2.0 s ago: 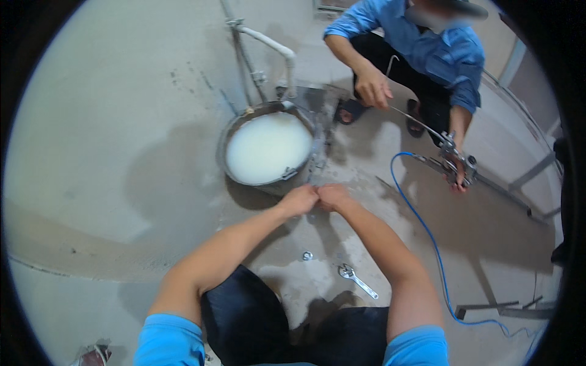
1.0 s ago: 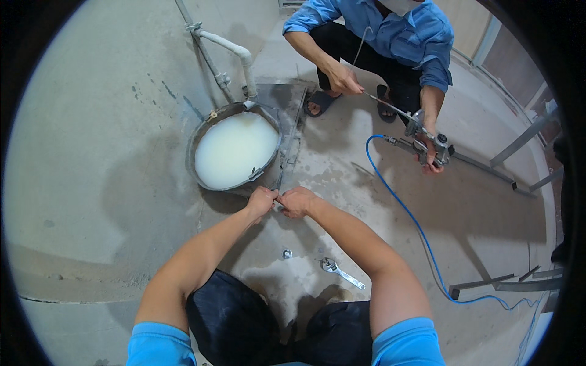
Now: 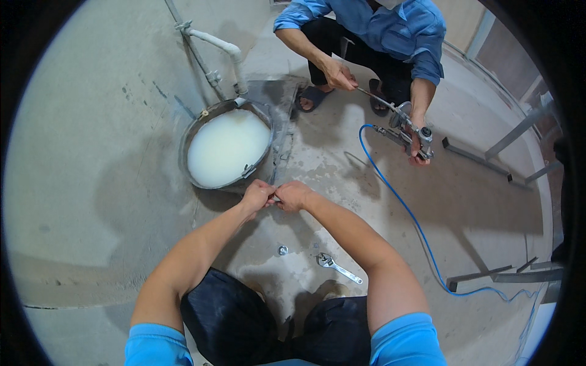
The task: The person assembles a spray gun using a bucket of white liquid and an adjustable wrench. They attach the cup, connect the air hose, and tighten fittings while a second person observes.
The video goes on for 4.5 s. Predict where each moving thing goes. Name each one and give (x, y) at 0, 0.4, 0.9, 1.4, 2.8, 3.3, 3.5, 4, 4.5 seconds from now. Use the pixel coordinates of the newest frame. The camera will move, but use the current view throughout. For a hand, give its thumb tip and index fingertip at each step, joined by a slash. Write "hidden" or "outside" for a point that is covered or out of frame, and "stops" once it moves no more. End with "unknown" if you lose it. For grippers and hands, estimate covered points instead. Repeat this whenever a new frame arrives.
metal spray gun with blue air hose: (418, 142) (418, 142) (418, 142) (403, 132) (274, 186) (255, 183) (262, 182) (265, 194) (274, 192)
round metal cup lid with siphon tube: (400, 114) (400, 114) (400, 114) (400, 114) (302, 174) (289, 173) (290, 179) (297, 195) (303, 196)
silver adjustable wrench: (338, 268) (338, 268) (338, 268) (338, 268) (338, 268) (342, 270) (349, 267) (315, 230) (308, 231)
left hand: (275, 187)/(270, 189) (321, 198)/(319, 190) (385, 171)/(390, 146) (393, 171)/(398, 143) (276, 210)/(289, 191) (261, 183)/(267, 183) (270, 183)/(271, 183) (277, 199)/(273, 195) (280, 201)/(281, 197)
right hand: (280, 205)/(283, 199) (330, 184)/(329, 180) (414, 153)/(430, 139) (411, 149)/(417, 146) (344, 251)/(349, 247) (345, 278)/(348, 277) (347, 268)/(344, 272) (311, 227)/(308, 233) (305, 226)/(302, 233)

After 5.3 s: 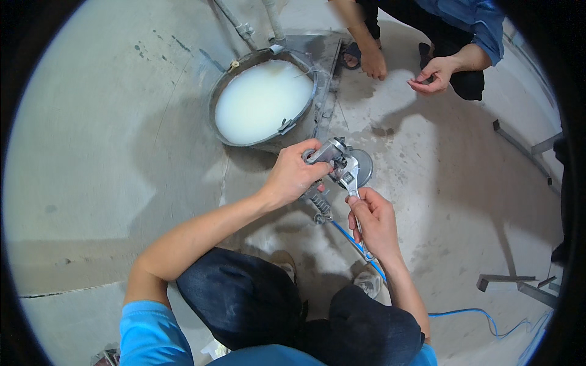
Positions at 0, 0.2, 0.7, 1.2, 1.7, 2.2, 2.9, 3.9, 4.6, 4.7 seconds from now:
metal spray gun with blue air hose: (321, 158) (321, 159) (327, 163) (328, 166) (338, 170) (334, 170) (329, 177) (332, 175) (321, 157) (320, 155)
round metal cup lid with siphon tube: (357, 167) (356, 169) (357, 178) (358, 179) (353, 188) (351, 192) (352, 195) (354, 195) (358, 170) (358, 167)
silver adjustable wrench: (357, 207) (358, 207) (371, 211) (369, 213) (371, 216) (372, 220) (370, 222) (372, 226) (349, 205) (348, 203)
left hand: (329, 170)/(328, 165) (329, 169)/(328, 165) (333, 175)/(333, 168) (335, 178)/(333, 170) (336, 180)/(334, 170) (336, 184)/(341, 173) (337, 187)/(338, 181) (344, 185)/(336, 183) (334, 152)/(328, 161) (334, 151)/(327, 160)
right hand: (352, 199)/(347, 206) (353, 199)/(347, 207) (364, 200)/(361, 213) (364, 205)/(359, 214) (368, 209)/(363, 218) (368, 210)/(363, 222) (365, 214)/(362, 225) (367, 215)/(365, 227) (346, 198)/(342, 207) (346, 196)/(342, 205)

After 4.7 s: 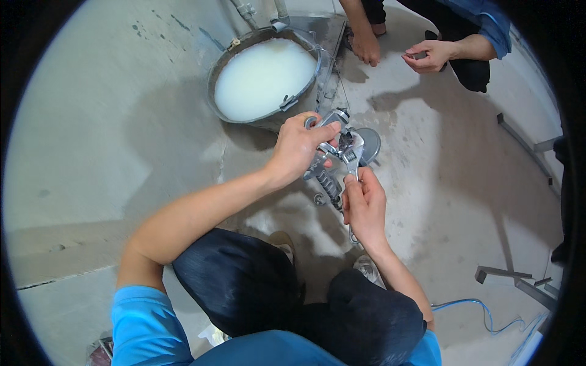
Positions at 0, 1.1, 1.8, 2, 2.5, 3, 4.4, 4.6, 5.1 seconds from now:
metal spray gun with blue air hose: (324, 133) (337, 150) (340, 159) (342, 152) (331, 143) (341, 158) stops
round metal cup lid with siphon tube: (363, 146) (367, 168) (367, 177) (371, 169) (364, 162) (369, 195) (364, 199) stops
silver adjustable wrench: (353, 183) (400, 209) (397, 205) (388, 204) (412, 208) (395, 226) stops
left hand: (338, 129)/(331, 138) (348, 155)/(341, 156) (353, 168)/(343, 165) (353, 158)/(344, 157) (344, 146)/(340, 150) (354, 166)/(351, 166) stops
right hand: (350, 176)/(346, 186) (398, 198)/(393, 211) (388, 196)/(388, 210) (381, 190)/(379, 203) (406, 210)/(409, 214) (365, 182)/(362, 182) (357, 180)/(361, 178) (359, 183)/(360, 181) (360, 183)/(358, 184)

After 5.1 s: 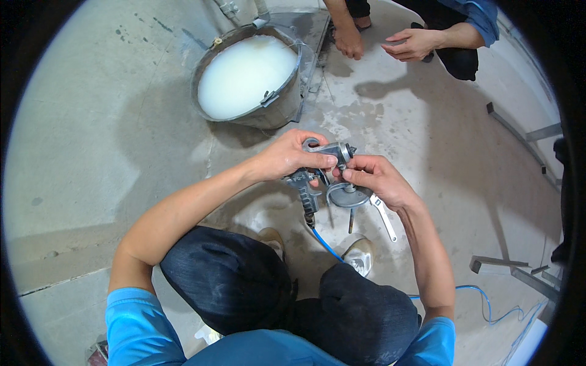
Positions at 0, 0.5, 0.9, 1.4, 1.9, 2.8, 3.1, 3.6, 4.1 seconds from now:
metal spray gun with blue air hose: (322, 154) (316, 150) (303, 159) (294, 151) (296, 215) hidden outside hidden hidden
round metal cup lid with siphon tube: (350, 193) (351, 189) (353, 191) (356, 191) (339, 20) outside outside hidden hidden
left hand: (333, 160)/(332, 161) (335, 156)/(335, 157) (335, 158)/(333, 159) (325, 141)/(322, 145) (331, 160)/(326, 164) (353, 157)/(355, 161) (356, 132)/(360, 128) (349, 112)/(336, 107) (342, 153)/(333, 136)
right hand: (343, 176)/(342, 177) (341, 178)/(355, 173) (341, 177)/(348, 170) (349, 176)/(360, 171) (358, 2)/(355, 3) outside unknown

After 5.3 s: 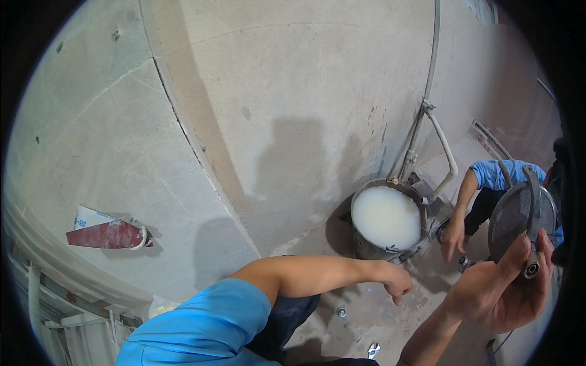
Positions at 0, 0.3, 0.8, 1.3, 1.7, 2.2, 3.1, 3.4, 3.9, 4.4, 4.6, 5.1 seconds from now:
round metal cup lid with siphon tube: (522, 220) (517, 217) (508, 211) (498, 196) (468, 194) (483, 194) (484, 196) (483, 198) (482, 197) (477, 189) (472, 168) (443, 158)
left hand: (394, 307)/(400, 294) (403, 306)/(403, 296) (418, 295)/(414, 291) (449, 244)/(448, 251) (462, 200)/(475, 219) (483, 190)/(494, 222) (480, 189)/(490, 230) (481, 191)/(491, 227) (479, 189)/(487, 225) (480, 184)/(488, 221) (470, 165)/(485, 209) (454, 163)/(460, 196)
right hand: (521, 253)/(542, 260) (515, 243)/(538, 253) (508, 238)/(534, 245) (519, 202)/(514, 184) (472, 199)/(465, 202) (487, 221)/(477, 221) (496, 233)/(486, 226) (495, 234)/(485, 224) (491, 228)/(483, 215) (498, 218)/(493, 199) (509, 212)/(510, 189) (494, 200)/(492, 186)

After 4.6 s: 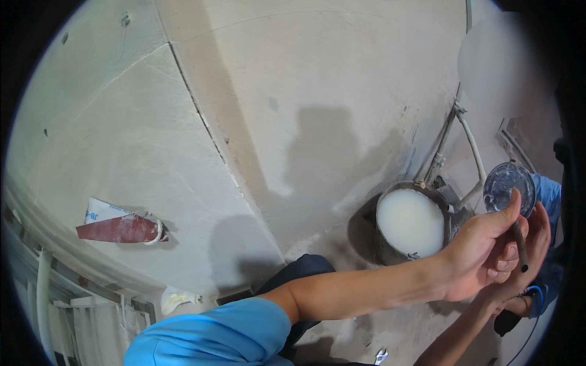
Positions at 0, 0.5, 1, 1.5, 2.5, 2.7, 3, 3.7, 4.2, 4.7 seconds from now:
round metal cup lid with siphon tube: (509, 189) (480, 172) (421, 203) (427, 212) (425, 213) (425, 213) (441, 175) (427, 204) (411, 226) hidden
left hand: (508, 186)/(516, 235) (491, 180)/(493, 216) (416, 217)/(420, 211) (420, 219)/(427, 212) (399, 233)/(401, 232) (414, 216)/(420, 216) (428, 184)/(441, 182) (417, 206)/(425, 203) (401, 225)/(407, 223) (398, 224)/(397, 221)
right hand: (535, 239)/(538, 213) (522, 223)/(522, 207) (442, 248)/(444, 252) (442, 246)/(445, 252) (437, 252)/(443, 254) (438, 251)/(443, 253) (447, 242)/(448, 245) (440, 244)/(440, 246) stops

